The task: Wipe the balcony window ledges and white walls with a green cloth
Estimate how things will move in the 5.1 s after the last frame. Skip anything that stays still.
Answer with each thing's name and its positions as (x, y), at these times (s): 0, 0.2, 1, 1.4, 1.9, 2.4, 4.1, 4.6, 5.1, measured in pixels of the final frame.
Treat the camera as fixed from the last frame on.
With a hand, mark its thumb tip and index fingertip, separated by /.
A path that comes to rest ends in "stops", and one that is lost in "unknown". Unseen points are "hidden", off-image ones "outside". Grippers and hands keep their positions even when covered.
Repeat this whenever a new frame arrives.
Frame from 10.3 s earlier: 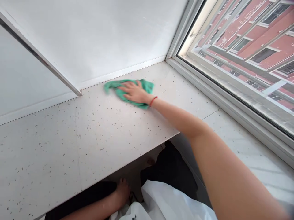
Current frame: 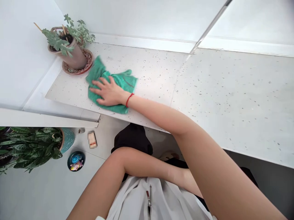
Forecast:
green cloth: (110, 87) (125, 103) (162, 107) (156, 108) outside (172, 113) (102, 108) (292, 145) (147, 105)
right hand: (94, 98)/(91, 88) (123, 118)/(113, 109) (141, 111)/(144, 95) (148, 109)/(144, 96) (289, 133)/outside (166, 132)/(162, 114) (104, 116)/(101, 118) (245, 151)/(258, 123) (135, 111)/(134, 95)

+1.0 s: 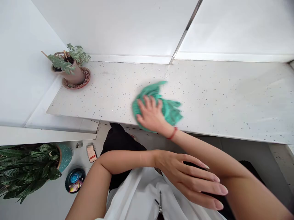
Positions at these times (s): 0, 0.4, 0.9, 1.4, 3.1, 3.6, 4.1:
green cloth: (155, 108) (151, 109) (275, 132) (164, 112) (103, 115) (257, 124) (143, 108)
left hand: (205, 201)/(200, 204) (202, 198)/(202, 204) (167, 161)/(180, 161) (163, 161)/(167, 157) unknown
right hand: (138, 113)/(139, 100) (144, 111)/(139, 100) (253, 115)/(265, 111) (163, 129)/(156, 114) (105, 122)/(102, 126) (227, 135)/(232, 112) (133, 114)/(131, 101)

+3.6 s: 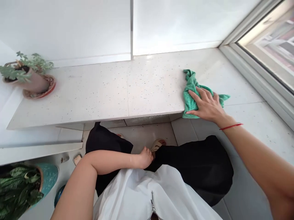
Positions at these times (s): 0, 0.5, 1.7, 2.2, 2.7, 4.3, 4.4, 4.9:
green cloth: (200, 97) (113, 104) (160, 70) (169, 61) (222, 65) (231, 52) (238, 56) (247, 84)
left hand: (143, 164)/(150, 158) (146, 161)/(151, 156) (152, 152)/(156, 146) (152, 148)/(153, 145) unknown
right hand: (184, 111)/(186, 92) (103, 111)/(100, 100) (148, 68)/(146, 63) (164, 58)/(161, 55) (215, 59)/(217, 56) (219, 48)/(220, 49) (226, 53)/(228, 53) unknown

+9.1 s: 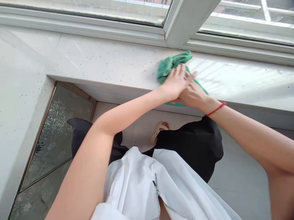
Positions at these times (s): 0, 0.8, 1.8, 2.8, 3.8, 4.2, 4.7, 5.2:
green cloth: (177, 75) (116, 64) (91, 65) (259, 78) (177, 73) outside (130, 65) (272, 86)
left hand: (173, 98)/(191, 71) (128, 88)/(129, 67) (105, 87)/(96, 58) (195, 111)/(216, 99) (139, 132)/(138, 128) (134, 130)/(133, 127) (135, 134)/(134, 132) (136, 130)/(136, 128)

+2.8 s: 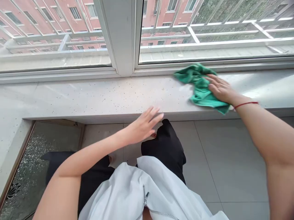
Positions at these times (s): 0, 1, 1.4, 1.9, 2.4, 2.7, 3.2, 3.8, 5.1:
green cloth: (203, 87) (136, 95) (231, 89) (93, 97) (216, 91) (214, 88) (85, 92) (53, 108) (69, 110)
left hand: (151, 126)/(163, 114) (119, 152)/(120, 148) (114, 151)/(115, 147) (116, 156)/(117, 152) (118, 150)/(119, 148) (117, 155)/(118, 151) (119, 169)/(122, 156) (118, 184)/(124, 156) (134, 196)/(125, 179)
right hand: (204, 80)/(199, 77) (136, 97)/(134, 87) (217, 85)/(229, 84) (86, 111)/(85, 95) (215, 93)/(219, 87) (194, 79)/(208, 79) (65, 95)/(77, 86) (72, 123)/(58, 113) (70, 116)/(65, 108)

